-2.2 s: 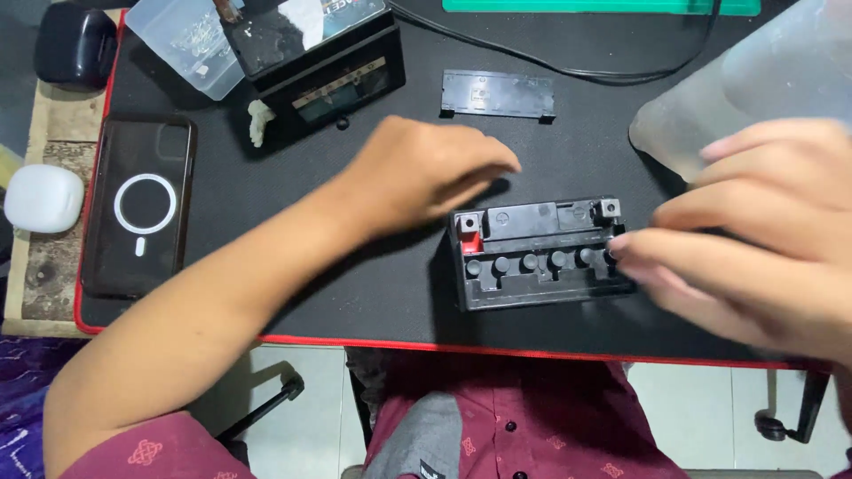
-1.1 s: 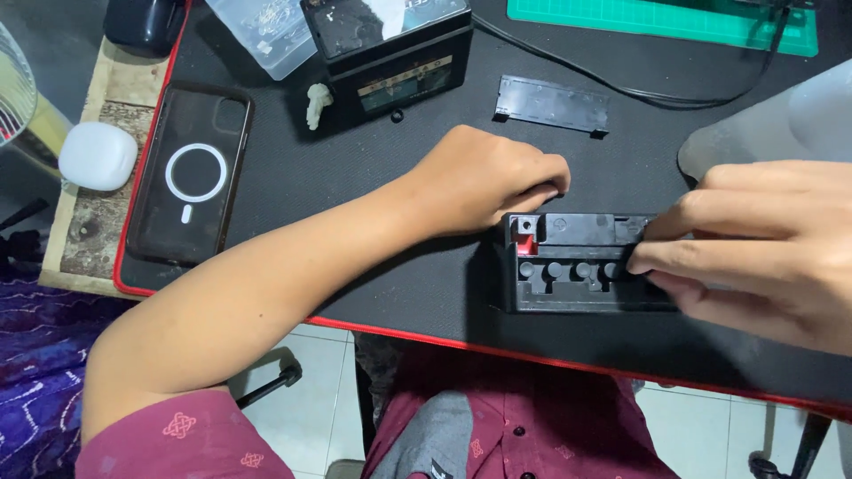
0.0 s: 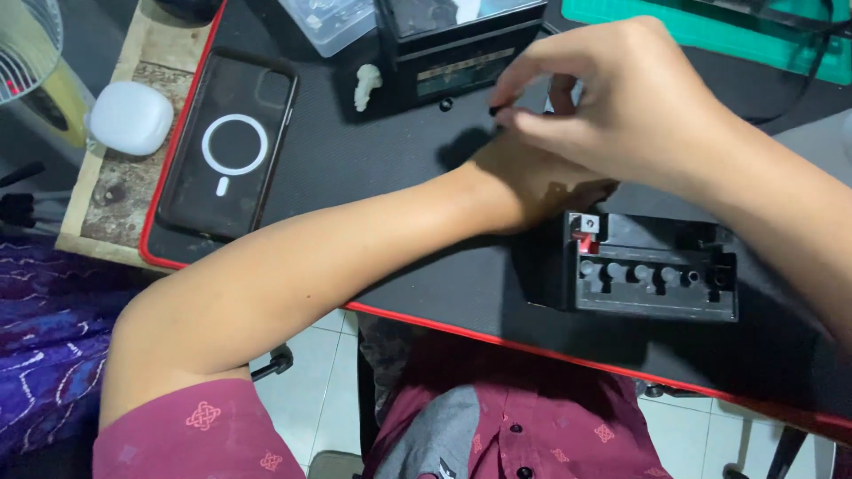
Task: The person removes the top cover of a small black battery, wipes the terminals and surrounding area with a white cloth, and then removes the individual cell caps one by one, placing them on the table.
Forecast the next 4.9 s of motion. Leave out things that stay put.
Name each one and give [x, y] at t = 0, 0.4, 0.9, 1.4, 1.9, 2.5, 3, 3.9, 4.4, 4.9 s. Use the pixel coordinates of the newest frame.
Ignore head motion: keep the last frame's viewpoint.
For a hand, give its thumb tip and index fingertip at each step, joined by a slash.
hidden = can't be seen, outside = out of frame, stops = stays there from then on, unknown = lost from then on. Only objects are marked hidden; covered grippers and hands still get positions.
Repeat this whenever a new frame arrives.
small black rubber cell cap: [495, 110] hidden hidden hidden hidden hidden [452, 114] stops
left hand: [608, 181]/[625, 149] [608, 179]/[622, 149] [609, 181]/[624, 154] [607, 180]/[620, 158] [609, 181]/[622, 163] [610, 184]/[620, 171] [601, 184]/[597, 174] [594, 194]/[601, 190] stops
right hand: [506, 119]/[501, 108] [474, 117]/[463, 115] [484, 107]/[464, 106] [490, 115]/[478, 119] [491, 115]/[481, 127] [481, 109]/[477, 117] [541, 143]/[540, 115] [690, 262]/[667, 273] [687, 267]/[665, 271] [684, 256]/[667, 247]

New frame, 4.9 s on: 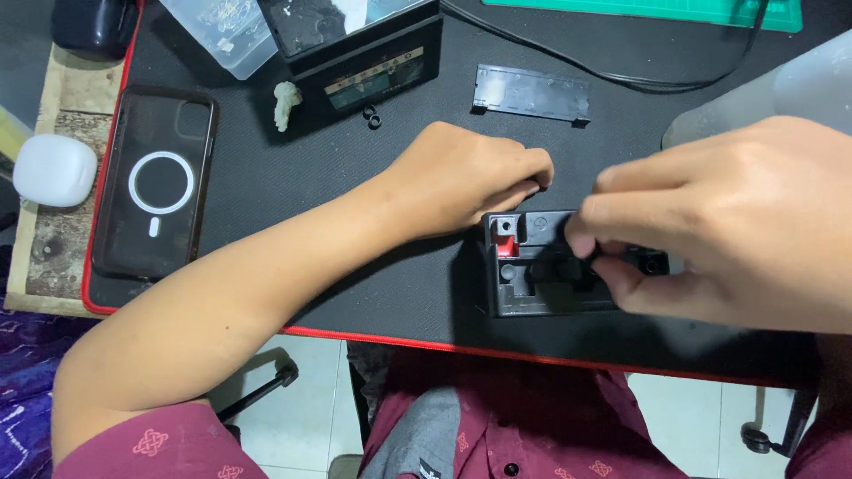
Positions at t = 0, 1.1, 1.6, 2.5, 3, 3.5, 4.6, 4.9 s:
small black rubber cell cap: [591, 257] [568, 239] [542, 152] [397, 105] [394, 100] [383, 104] stops
left hand: [527, 186]/[535, 180] [527, 185]/[534, 181] [533, 181]/[534, 181] [523, 176]/[563, 148] [531, 172]/[570, 150] [534, 176]/[539, 166] [534, 176]/[533, 179] [533, 181]/[537, 179]
right hand: [609, 246]/[590, 239] [581, 228]/[585, 224] [554, 143]/[547, 150] [417, 98]/[402, 98] [419, 95]/[401, 95] [426, 104]/[406, 113] [571, 211]/[557, 217] [599, 260]/[569, 255]

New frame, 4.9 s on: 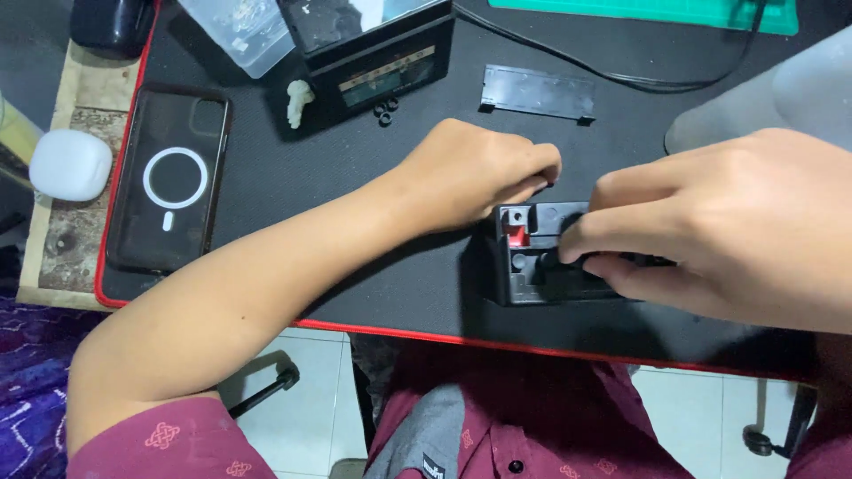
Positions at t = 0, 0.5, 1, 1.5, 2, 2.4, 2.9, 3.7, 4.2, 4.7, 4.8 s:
small black rubber cell cap: [574, 261] [575, 262] [577, 260] [577, 260] [577, 262] [578, 261] [565, 231] [563, 225] [569, 215] [566, 211] [556, 203]
right hand: [602, 253]/[573, 249] [600, 252]/[575, 249] [605, 249]/[574, 249] [606, 252]/[573, 249] [603, 251]/[574, 249] [604, 252]/[576, 248] [592, 223]/[565, 216] [583, 213]/[568, 210] [586, 211]/[587, 204] [590, 202]/[579, 198] [585, 189]/[571, 186]

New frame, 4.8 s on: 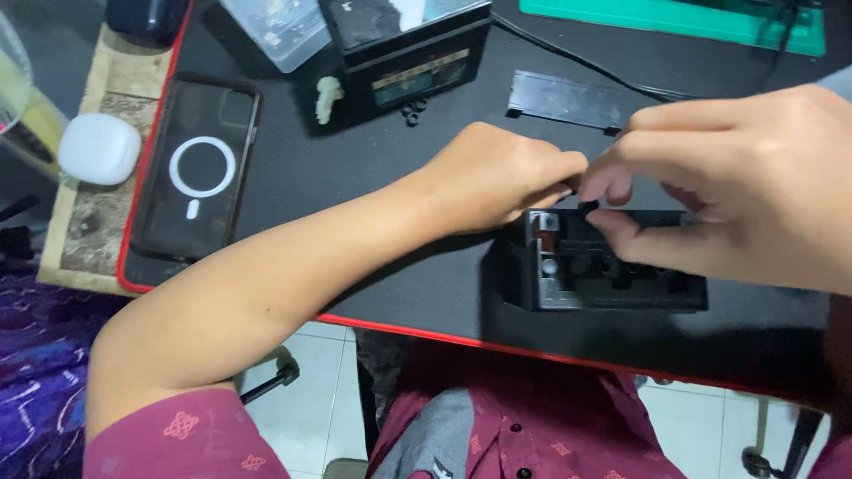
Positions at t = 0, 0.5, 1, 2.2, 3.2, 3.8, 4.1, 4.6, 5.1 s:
small black rubber cell cap: [587, 208] [480, 88] [443, 108] hidden [426, 112] stops
left hand: [560, 185]/[559, 181] [554, 185]/[565, 177] [541, 175]/[562, 169] [553, 175]/[566, 169] [556, 177]/[568, 171] [558, 175]/[568, 171] [558, 173]/[565, 172] [555, 179]/[562, 175] [561, 178]/[579, 165]
right hand: [616, 196]/[603, 191] [503, 82]/[495, 66] [462, 103]/[451, 105] [464, 115]/[445, 107] [439, 118]/[439, 107] [442, 113]/[438, 104] [449, 113]/[445, 104] [461, 104]/[438, 96] [479, 100]/[463, 91]

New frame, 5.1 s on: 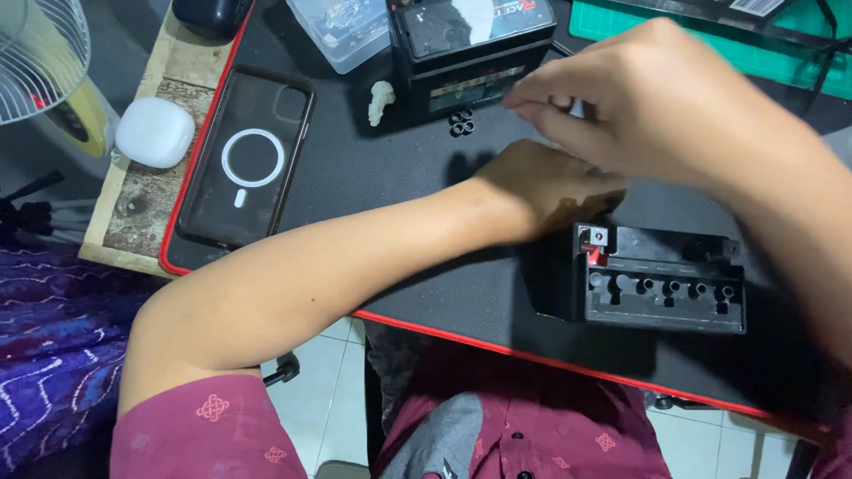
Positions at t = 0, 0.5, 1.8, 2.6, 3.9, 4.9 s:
small black rubber cell cap: [622, 281] hidden [612, 283] [588, 255] [586, 228] [591, 235]
left hand: [597, 198]/[615, 187] [602, 203]/[603, 202] [600, 203]/[600, 203] [590, 213]/[596, 203] [557, 205]/[572, 198] [559, 206]/[577, 205]
right hand: [534, 117]/[518, 108] [657, 273]/[638, 267] [661, 277]/[640, 288] [624, 260]/[607, 245] [623, 234]/[608, 221] [615, 249]/[607, 226]

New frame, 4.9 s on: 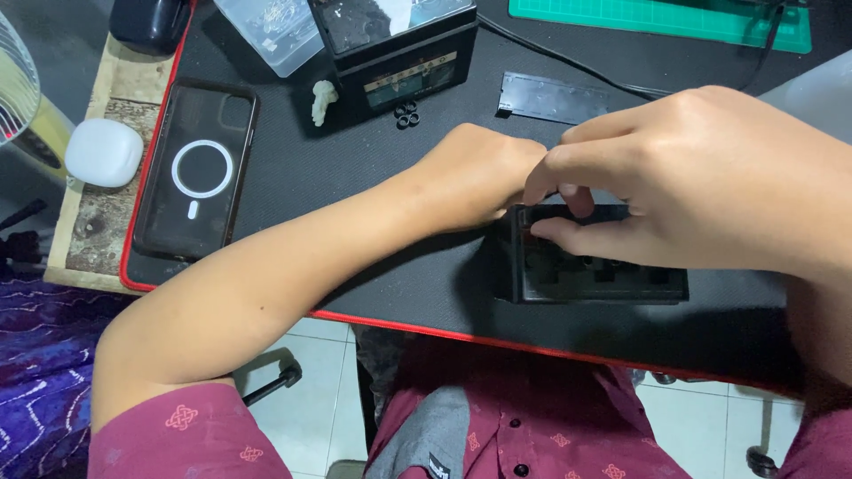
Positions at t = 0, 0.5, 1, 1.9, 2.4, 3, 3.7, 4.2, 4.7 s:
small black rubber cell cap: [531, 216] [491, 104] [456, 95] [434, 104] [434, 106] [423, 100] stops
left hand: [516, 190]/[532, 188] [549, 179]/[571, 163] [553, 183]/[554, 174] [547, 179]/[555, 175] [543, 174]/[549, 173] [549, 176]/[554, 172] [553, 174]/[569, 161] [540, 192]/[537, 197] [537, 193]/[557, 188]
right hand: [550, 228]/[543, 205] [519, 107]/[506, 97] [474, 87]/[463, 83] [451, 106]/[434, 91] [471, 112]/[455, 112] [457, 106]/[439, 104] [493, 124]/[480, 113] [547, 242]/[528, 243] [572, 246]/[555, 253]

